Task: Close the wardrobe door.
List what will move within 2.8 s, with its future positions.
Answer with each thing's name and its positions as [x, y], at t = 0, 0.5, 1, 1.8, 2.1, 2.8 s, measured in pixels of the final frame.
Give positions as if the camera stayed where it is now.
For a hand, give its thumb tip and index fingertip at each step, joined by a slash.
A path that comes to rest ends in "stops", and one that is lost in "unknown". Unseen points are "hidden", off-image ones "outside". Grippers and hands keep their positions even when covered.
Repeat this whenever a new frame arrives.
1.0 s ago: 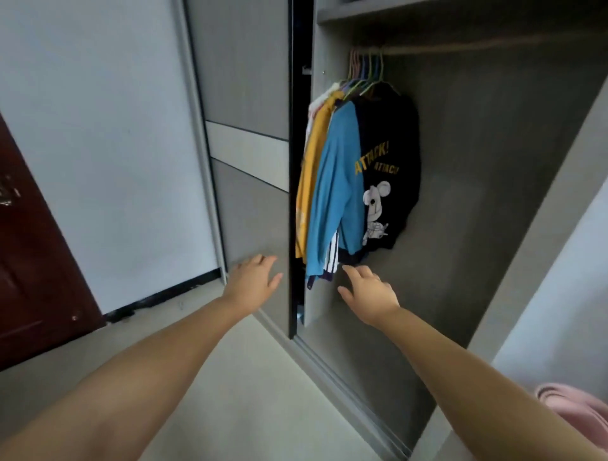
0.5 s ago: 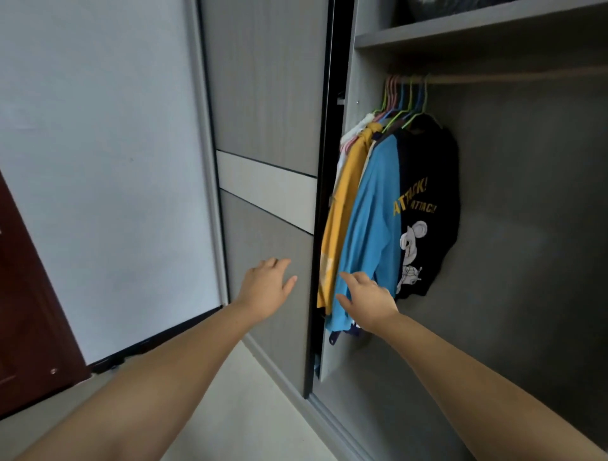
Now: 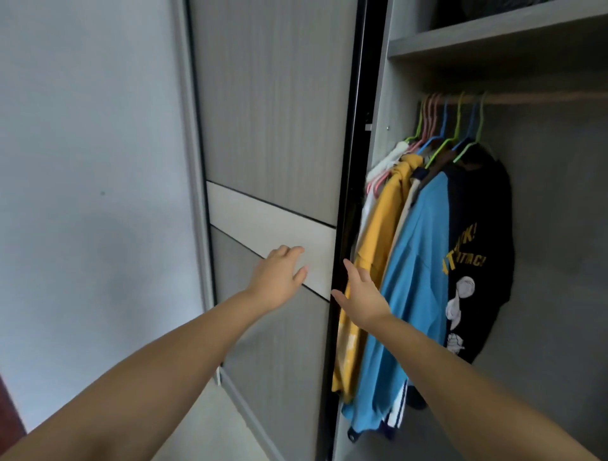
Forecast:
gray sliding wardrobe door with white stripe: [269, 181] [260, 169] [268, 170] [329, 183] [380, 197] [530, 231]
left hand: [305, 265]/[301, 247] [336, 195]/[344, 182] [352, 207]/[367, 184] [403, 260]/[437, 199] [465, 283]/[511, 217] outside
right hand: [333, 288]/[346, 257] [337, 232]/[352, 226] [361, 243]/[381, 233] [478, 286]/[522, 251] [496, 311]/[597, 346] outside

